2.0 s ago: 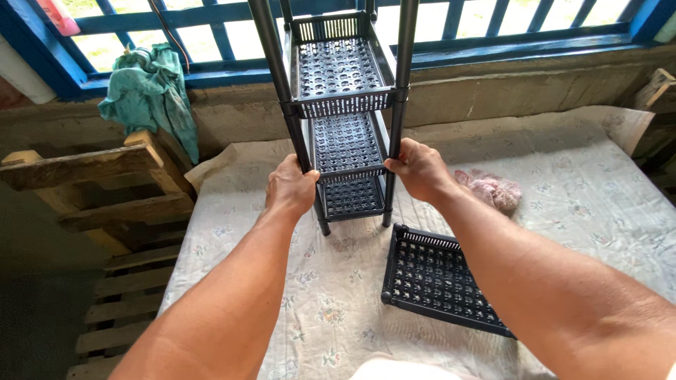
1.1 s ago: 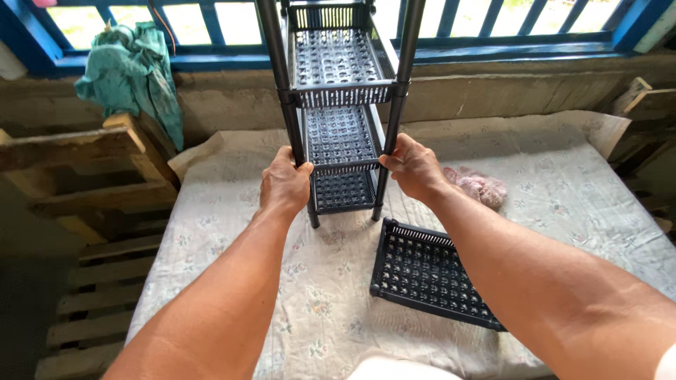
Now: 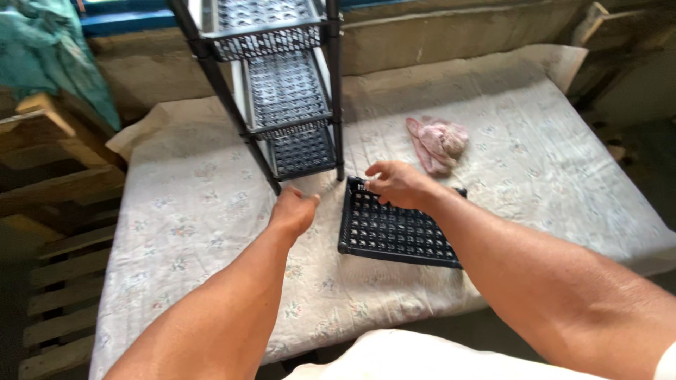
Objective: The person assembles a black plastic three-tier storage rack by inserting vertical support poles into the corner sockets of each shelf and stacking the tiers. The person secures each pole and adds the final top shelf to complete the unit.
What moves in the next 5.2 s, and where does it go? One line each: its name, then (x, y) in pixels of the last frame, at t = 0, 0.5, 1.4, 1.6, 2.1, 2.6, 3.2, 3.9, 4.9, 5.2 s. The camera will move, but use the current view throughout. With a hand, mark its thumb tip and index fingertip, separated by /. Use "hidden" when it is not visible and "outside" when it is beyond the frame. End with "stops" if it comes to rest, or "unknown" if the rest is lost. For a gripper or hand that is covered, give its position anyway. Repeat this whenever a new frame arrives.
black perforated plastic shelf tray: (399, 225) (399, 221) (418, 200) (418, 192) (413, 189) (419, 188) (426, 131) outside outside outside
left hand: (318, 196)/(299, 193) (348, 212)/(333, 213) (366, 209)/(362, 197) (367, 204)/(360, 192) (368, 204)/(350, 188) (358, 189)/(347, 195) (382, 132)/(374, 140) outside unknown
right hand: (368, 185)/(367, 176) (407, 214)/(408, 212) (428, 219)/(432, 222) (431, 214)/(438, 218) (433, 200)/(440, 205) (450, 199)/(450, 192) (475, 138)/(499, 117) outside outside outside

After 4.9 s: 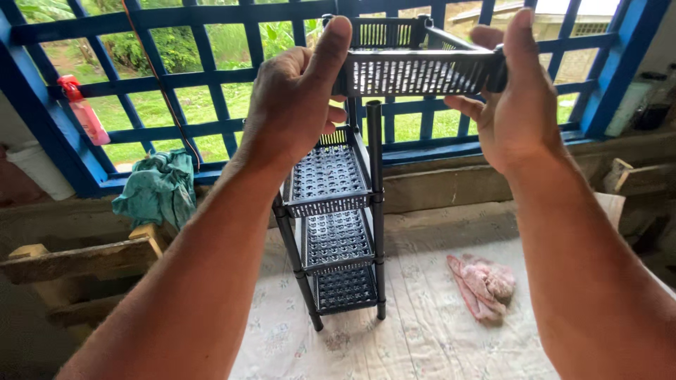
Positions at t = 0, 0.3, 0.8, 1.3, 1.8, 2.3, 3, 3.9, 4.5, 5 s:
black perforated plastic shelf tray: (407, 61) (345, 56) (317, 78) (313, 80) (313, 79) (312, 76) (309, 78) stops
left hand: (339, 24)/(335, 80) (275, 28)/(270, 91) (239, 64)/(258, 111) (234, 72)/(263, 93) (230, 74)/(261, 93) (248, 110)/(258, 102) (250, 110)/(258, 105) (255, 117)/(225, 75) (260, 131)/(228, 72) (265, 133)/(236, 78)
right hand: (529, 29)/(473, 37) (434, 31)/(405, 42) (386, 57)/(366, 63) (381, 58)/(368, 57) (391, 58)/(373, 55) (380, 89)/(380, 61) (379, 94)/(378, 84) (369, 114)/(393, 55) (366, 121)/(385, 61) (366, 122)/(389, 60)

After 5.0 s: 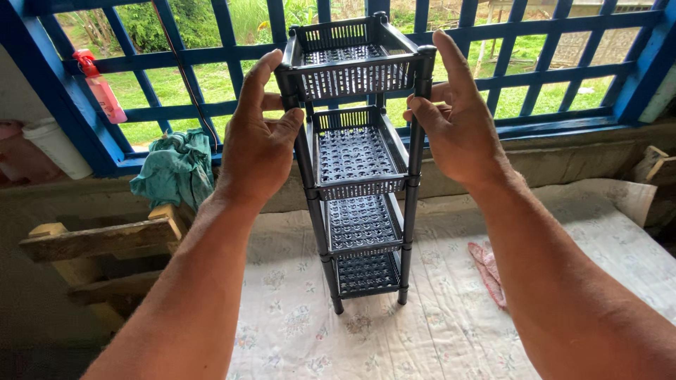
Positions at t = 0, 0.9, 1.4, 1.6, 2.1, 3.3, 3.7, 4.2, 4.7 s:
black perforated plastic shelf tray: (350, 60) (346, 60) (345, 61) (345, 62) (347, 62) (346, 58) (345, 58) (352, 55) (371, 58)
left hand: (300, 115)/(271, 53) (298, 123)/(266, 58) (299, 125)/(271, 58) (299, 125)/(275, 60) (300, 126)/(276, 61) (309, 134)/(304, 128) (305, 123)/(307, 120) (358, 118)/(349, 110) (353, 138)/(346, 132)
right hand: (410, 105)/(442, 34) (408, 110)/(435, 39) (408, 116)/(437, 40) (408, 115)/(434, 40) (410, 112)/(432, 44) (416, 119)/(419, 121) (412, 113)/(422, 113) (347, 176)/(349, 160) (372, 166)/(378, 152)

